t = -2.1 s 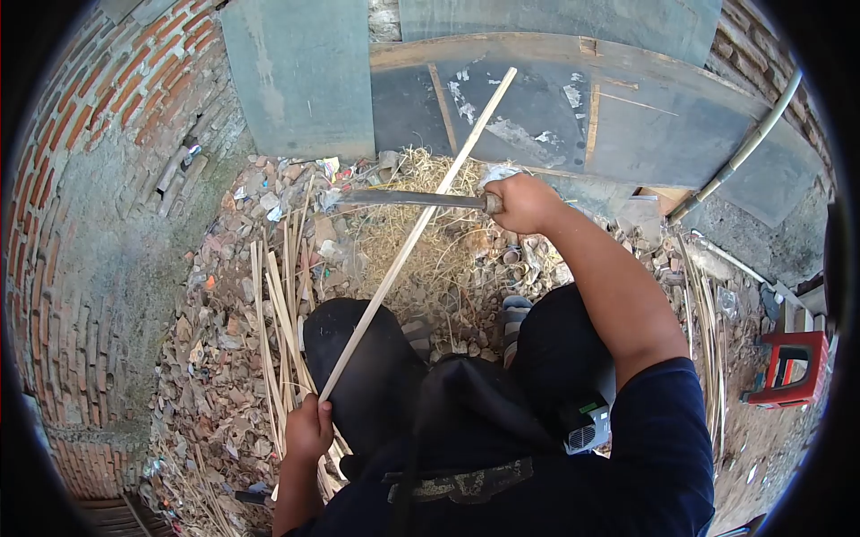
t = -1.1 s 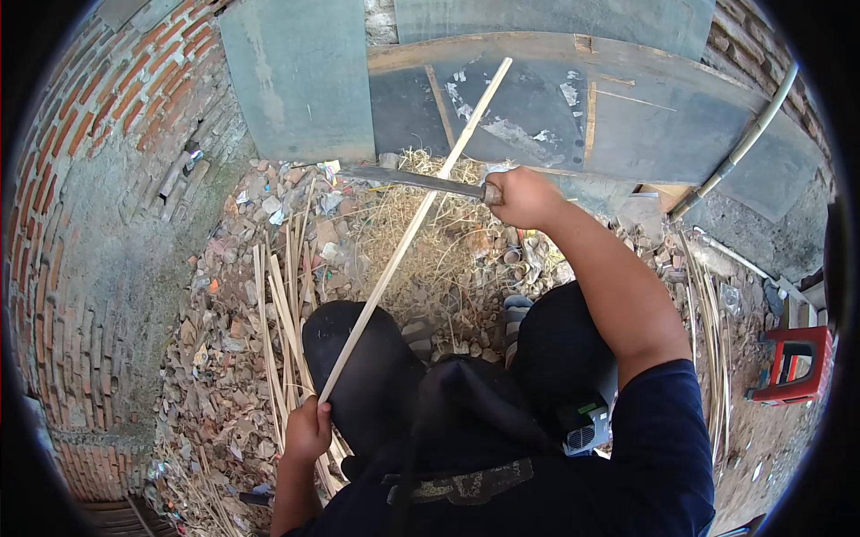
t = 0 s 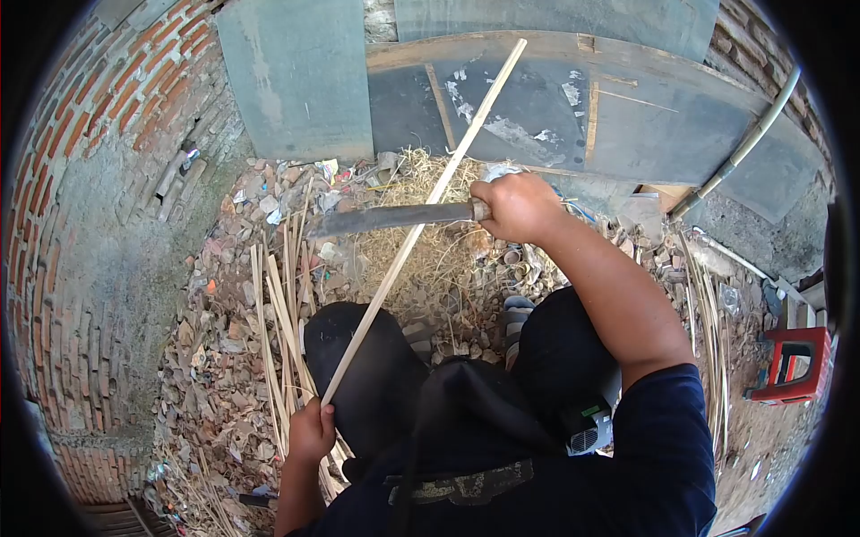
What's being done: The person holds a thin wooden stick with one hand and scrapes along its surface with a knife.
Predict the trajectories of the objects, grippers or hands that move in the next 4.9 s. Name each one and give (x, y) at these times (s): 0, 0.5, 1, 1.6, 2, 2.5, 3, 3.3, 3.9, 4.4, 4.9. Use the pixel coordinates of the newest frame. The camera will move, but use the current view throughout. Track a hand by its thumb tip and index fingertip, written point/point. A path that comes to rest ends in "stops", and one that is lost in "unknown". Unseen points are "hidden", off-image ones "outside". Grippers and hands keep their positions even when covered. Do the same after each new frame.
thin pale wooden stick: (406, 250) (413, 250) (406, 252) (394, 264) (399, 262) (405, 269) (407, 266) (402, 267) (408, 267) (420, 270) (419, 275)
long knife with wooden handle: (411, 215) (432, 194) (454, 146) (442, 190) (444, 187) (457, 170) (464, 156) (481, 134) (465, 170) (461, 176) (489, 150)
right hand: (489, 219)/(486, 203) (507, 213)/(501, 200) (514, 189)/(515, 172) (507, 212)/(508, 197) (502, 211)/(505, 197) (506, 205)/(515, 197) (511, 200)/(516, 190) (516, 189)/(523, 183) (516, 205)/(524, 192) (524, 204)/(525, 194) (536, 194)/(537, 184)

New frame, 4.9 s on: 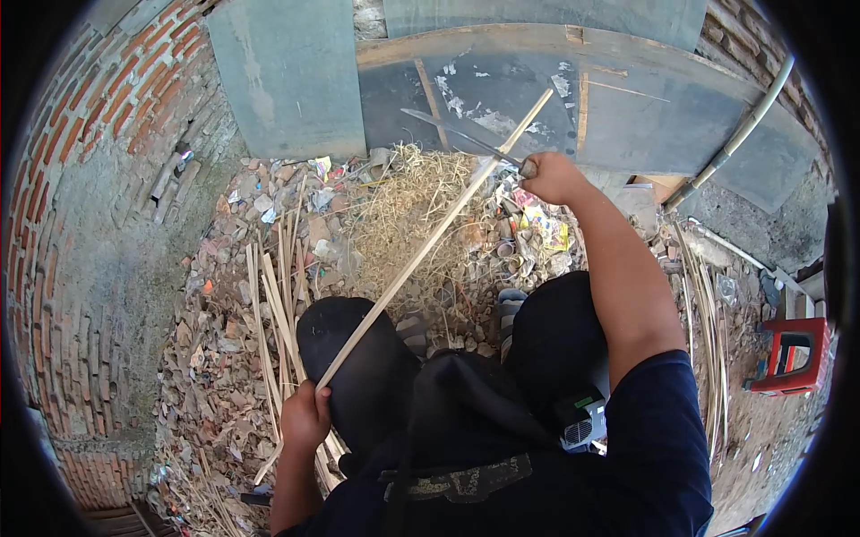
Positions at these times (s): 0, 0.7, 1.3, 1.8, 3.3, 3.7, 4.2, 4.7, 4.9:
thin pale wooden stick: (410, 268) (413, 263) (414, 256) (415, 254) (404, 254) stops
long knife with wooden handle: (477, 142) (470, 143) (459, 161) (469, 146) (484, 125) (475, 129) (487, 128) (469, 150) (463, 153)

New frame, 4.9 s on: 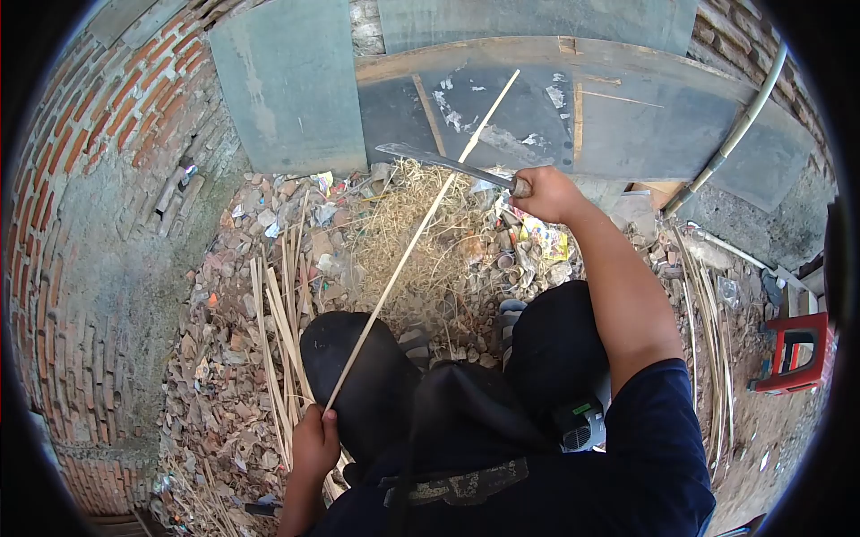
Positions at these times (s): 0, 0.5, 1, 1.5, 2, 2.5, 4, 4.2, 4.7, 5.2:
thin pale wooden stick: (400, 267) (411, 279) (412, 277) (414, 279) (403, 264) (409, 284) (405, 286) (412, 284) (412, 289) (423, 293)
long knife with wooden handle: (460, 168) (468, 153) (467, 158) (457, 167) (451, 178) (437, 203) (429, 193) (419, 225) (441, 169) (448, 178)
left hand: (330, 409)/(327, 422) (331, 404)/(325, 418) (330, 404)/(324, 417) (331, 402)/(325, 416) (328, 400)/(326, 417) (345, 428)/(344, 444) (347, 442)/(346, 456) stops
right hand: (514, 204)/(518, 190) (508, 200)/(513, 188) (510, 202)/(516, 190) (505, 210)/(510, 197) (501, 213)/(500, 196) (495, 225)/(500, 212) (492, 221)/(490, 208) (485, 229)/(488, 217) (498, 212)/(500, 203) (503, 213)/(504, 202)

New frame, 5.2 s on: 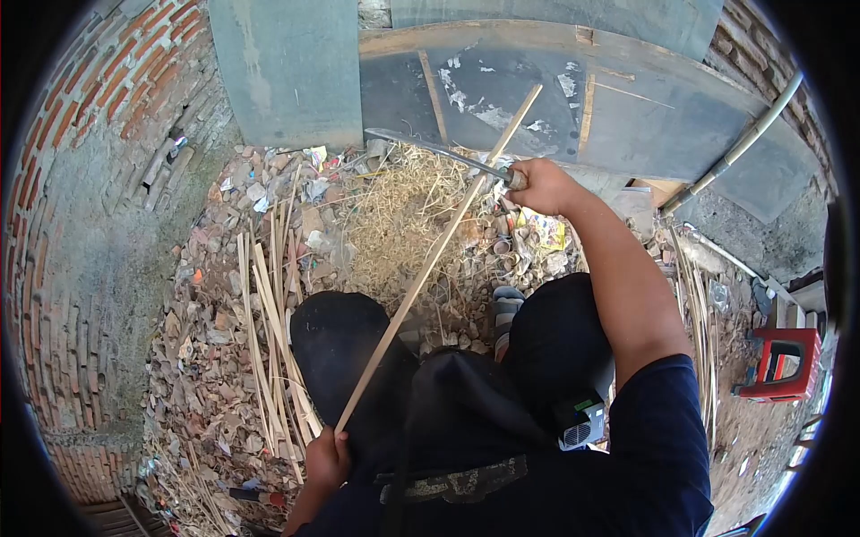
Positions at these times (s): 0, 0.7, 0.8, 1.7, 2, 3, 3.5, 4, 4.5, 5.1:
thin pale wooden stick: (421, 277) (424, 269) (418, 276) (414, 272) (419, 266) (420, 265) (416, 262) (387, 255) stops
long knife with wooden handle: (456, 157) (429, 187) (449, 155) (441, 159) (444, 155) (444, 160) (447, 164) (416, 204) (401, 227) (415, 173)
left hand: (344, 431)/(337, 442) (343, 430)/(337, 443) (342, 432)/(337, 444) (342, 431)/(337, 444) (341, 431)/(337, 443) (341, 432)/(336, 445) (336, 431)/(333, 437) (332, 420)/(332, 435) (333, 415)/(328, 430) (331, 414)/(328, 426)
right hand: (510, 198)/(511, 187) (500, 207)/(494, 190) (502, 200)/(501, 185) (493, 201)/(496, 188) (497, 199)/(501, 184) (501, 195)/(508, 181) (502, 196)/(513, 186) (487, 219)/(488, 204) (473, 232)/(472, 218) (478, 207)/(479, 199)

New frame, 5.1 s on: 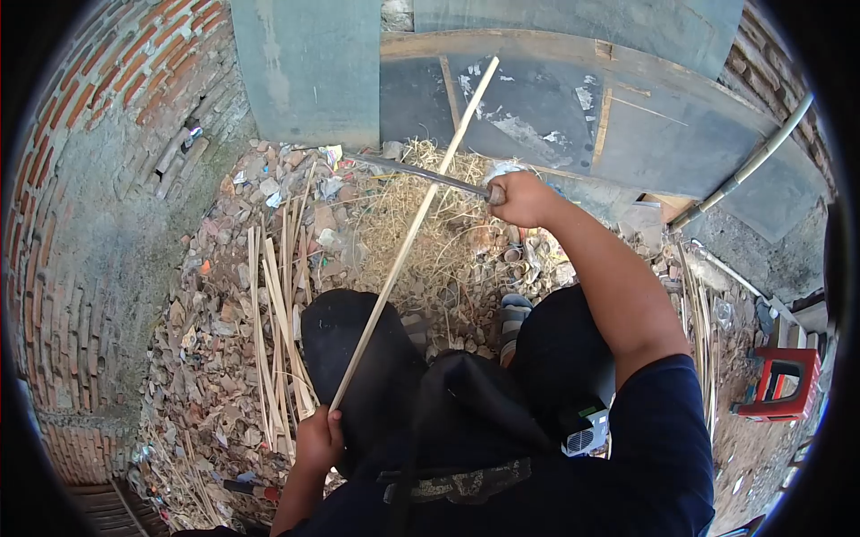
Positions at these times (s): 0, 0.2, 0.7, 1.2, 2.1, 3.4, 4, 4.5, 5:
thin pale wooden stick: (399, 262) (403, 253) (407, 256) (417, 264) (421, 263) (438, 268) (432, 258) (427, 252) (423, 243)
long knife with wooden handle: (434, 177) (426, 192) (423, 215) (424, 230) (434, 217) (454, 181) (455, 173) (452, 177) (475, 128)
right hand: (495, 214)/(496, 206) (495, 220)/(492, 209) (501, 226)/(497, 214) (504, 232)/(507, 220) (515, 223)/(510, 213) (518, 205)/(524, 191) (512, 202)/(519, 189) (521, 198)/(528, 185) (526, 182)/(533, 170)

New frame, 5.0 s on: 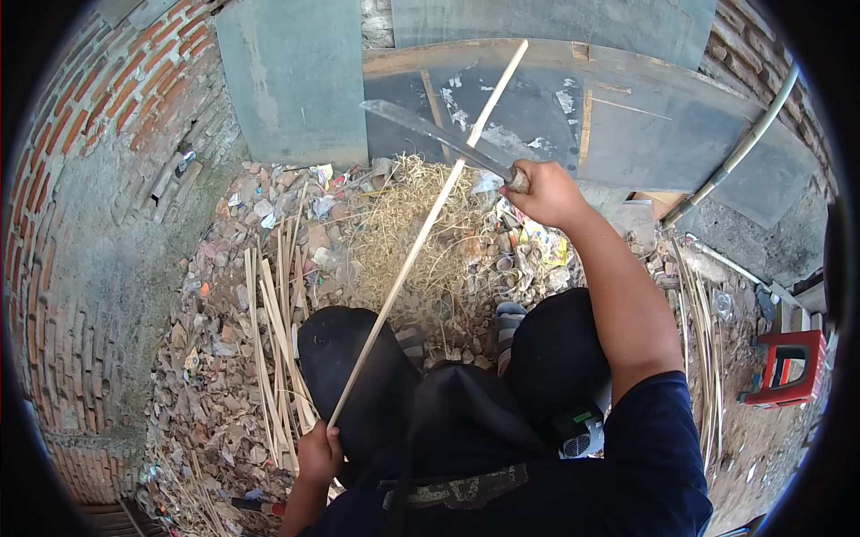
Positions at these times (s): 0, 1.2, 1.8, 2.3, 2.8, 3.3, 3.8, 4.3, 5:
thin pale wooden stick: (411, 258) (414, 263) (408, 264) (400, 268) (398, 268) (405, 265) (400, 271) (399, 274) (400, 264)
long knife with wooden handle: (453, 142) (418, 216) (412, 226) (415, 207) (441, 166) (422, 211) (428, 187) (435, 182) (422, 194)
right hand: (506, 191)/(513, 179) (492, 225)/(492, 212) (492, 223)/(490, 209) (489, 221)/(485, 212) (499, 206)/(497, 197) (497, 228)/(491, 220) (495, 214)/(491, 205) (500, 211)/(498, 203) (493, 220)/(491, 209)

